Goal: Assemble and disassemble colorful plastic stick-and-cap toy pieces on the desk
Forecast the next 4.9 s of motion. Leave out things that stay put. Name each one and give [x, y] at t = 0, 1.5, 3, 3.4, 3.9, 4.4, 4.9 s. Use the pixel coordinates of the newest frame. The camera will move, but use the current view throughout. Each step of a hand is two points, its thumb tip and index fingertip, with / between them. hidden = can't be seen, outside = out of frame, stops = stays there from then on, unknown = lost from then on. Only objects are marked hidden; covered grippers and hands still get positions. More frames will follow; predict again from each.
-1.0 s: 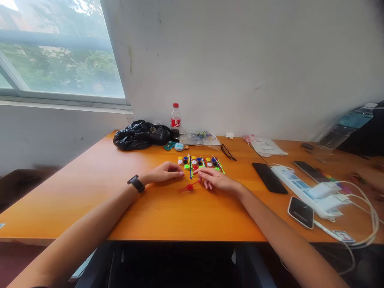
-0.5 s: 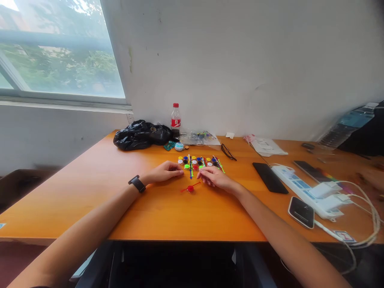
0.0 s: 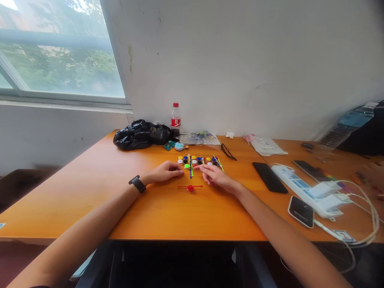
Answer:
left hand: [187, 172]/[183, 178] [186, 176]/[183, 179] [181, 171]/[187, 165] [183, 172]/[185, 168] [185, 175]/[183, 173] [186, 175]/[194, 175] [184, 173]/[191, 171]
right hand: [199, 168]/[194, 169] [198, 170]/[195, 177] [197, 179]/[192, 176] [200, 178]/[190, 175] [199, 179]/[196, 180] [200, 180]/[194, 179] [199, 180]/[193, 174]

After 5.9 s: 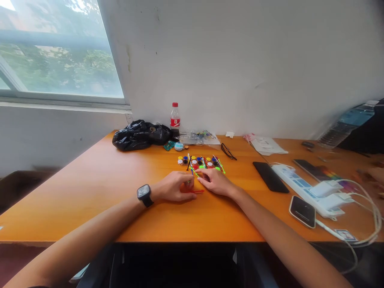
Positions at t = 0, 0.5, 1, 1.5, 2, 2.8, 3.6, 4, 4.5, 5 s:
red stick-and-cap spinner: [192, 191] [173, 171] [168, 169] stops
green plastic stick: [195, 172] [195, 170] [195, 171] [199, 166] [198, 163] [196, 166] stops
blue plastic stick: [192, 173] [192, 173] [192, 173] [191, 169] [191, 166] stops
left hand: [196, 195]/[188, 190] [174, 172]/[175, 172] [188, 180]/[187, 182] unknown
right hand: [199, 178]/[194, 174] [199, 176]/[197, 177] [199, 175]/[199, 177] [202, 169]/[201, 170] [207, 168]/[201, 170] [203, 167]/[194, 166] [202, 168]/[194, 169] [200, 169]/[194, 171] [201, 167]/[194, 168] [201, 167]/[195, 167]

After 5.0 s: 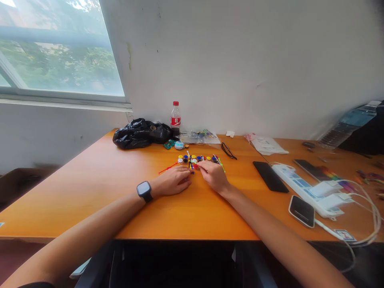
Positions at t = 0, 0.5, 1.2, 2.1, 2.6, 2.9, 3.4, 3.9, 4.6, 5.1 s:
green plastic stick: [195, 164] [195, 163] [194, 161] [195, 161] [195, 165] [194, 165] [194, 163] [193, 163] [196, 166] [192, 176]
left hand: [191, 182]/[194, 181] [191, 182]/[193, 182] [191, 181]/[192, 183] [191, 182]/[191, 183] [191, 181]/[190, 183] [191, 182]/[190, 183] [192, 182]/[191, 183] [192, 182]/[189, 183] [192, 184]/[190, 186] [196, 183]/[198, 173]
right hand: [201, 166]/[195, 167] [201, 166]/[195, 167] [201, 167]/[195, 168] [203, 168]/[194, 165] [199, 169]/[194, 168] [200, 168]/[195, 167] [202, 165]/[195, 164] [201, 166]/[195, 165] [206, 163]/[203, 163] [199, 169]/[197, 167]

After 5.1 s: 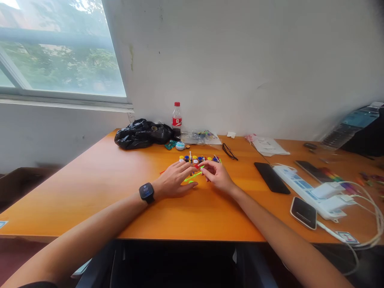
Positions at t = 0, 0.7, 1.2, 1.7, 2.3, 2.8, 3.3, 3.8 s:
left hand: [197, 184]/[199, 174] [194, 183]/[190, 184] [194, 184]/[188, 187] [194, 185]/[186, 189] [192, 184]/[189, 188] [192, 184]/[187, 187] [185, 162]/[183, 166] [178, 160]/[175, 165]
right hand: [200, 169]/[198, 168] [196, 177]/[193, 177] [194, 180]/[193, 183] [193, 181]/[196, 185] [193, 182]/[198, 184] [194, 183]/[198, 184] [199, 169]/[200, 176] [199, 174]/[200, 177]

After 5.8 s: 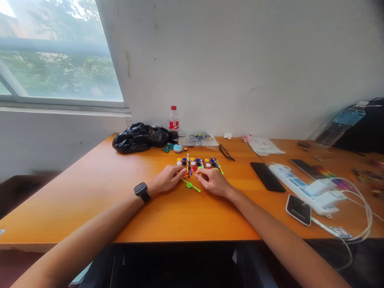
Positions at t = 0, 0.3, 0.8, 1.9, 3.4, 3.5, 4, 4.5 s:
green plastic cap: [189, 185] [189, 184] [187, 185] [178, 179] hidden hidden [158, 162] [158, 162]
green plastic stick: [191, 186] [191, 186] [192, 187] [182, 179] hidden hidden [157, 162] [157, 162]
left hand: [187, 170]/[181, 179] [194, 187]/[195, 176] [192, 188]/[193, 189] [185, 180]/[181, 183] [166, 161]/[163, 152] [167, 162]/[164, 149] [177, 171]/[182, 161] [181, 173]/[183, 170]
right hand: [196, 176]/[195, 179] [196, 177]/[196, 182] [196, 177]/[199, 184] [196, 177]/[198, 183] [195, 182]/[192, 178] [195, 183]/[191, 178] stops

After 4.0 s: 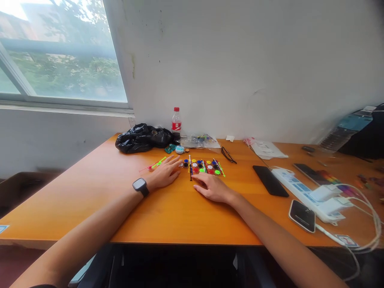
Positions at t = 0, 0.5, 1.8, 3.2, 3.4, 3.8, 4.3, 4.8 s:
white plastic stick: [190, 162] [190, 162] [190, 165] [188, 171] [186, 175] [178, 186] [181, 186] [182, 181]
left hand: [179, 172]/[184, 162] [182, 174]/[184, 172] [185, 178]/[194, 171] [183, 175]/[180, 179] [184, 176]/[177, 180] [179, 181]/[175, 184] [181, 184]/[177, 186] [181, 184]/[178, 186]
right hand: [195, 186]/[190, 178] [195, 186]/[190, 178] [194, 187]/[195, 193] [195, 187]/[196, 190] [195, 186]/[198, 190] [195, 185]/[193, 185] [194, 187]/[197, 193] [193, 189]/[188, 180]

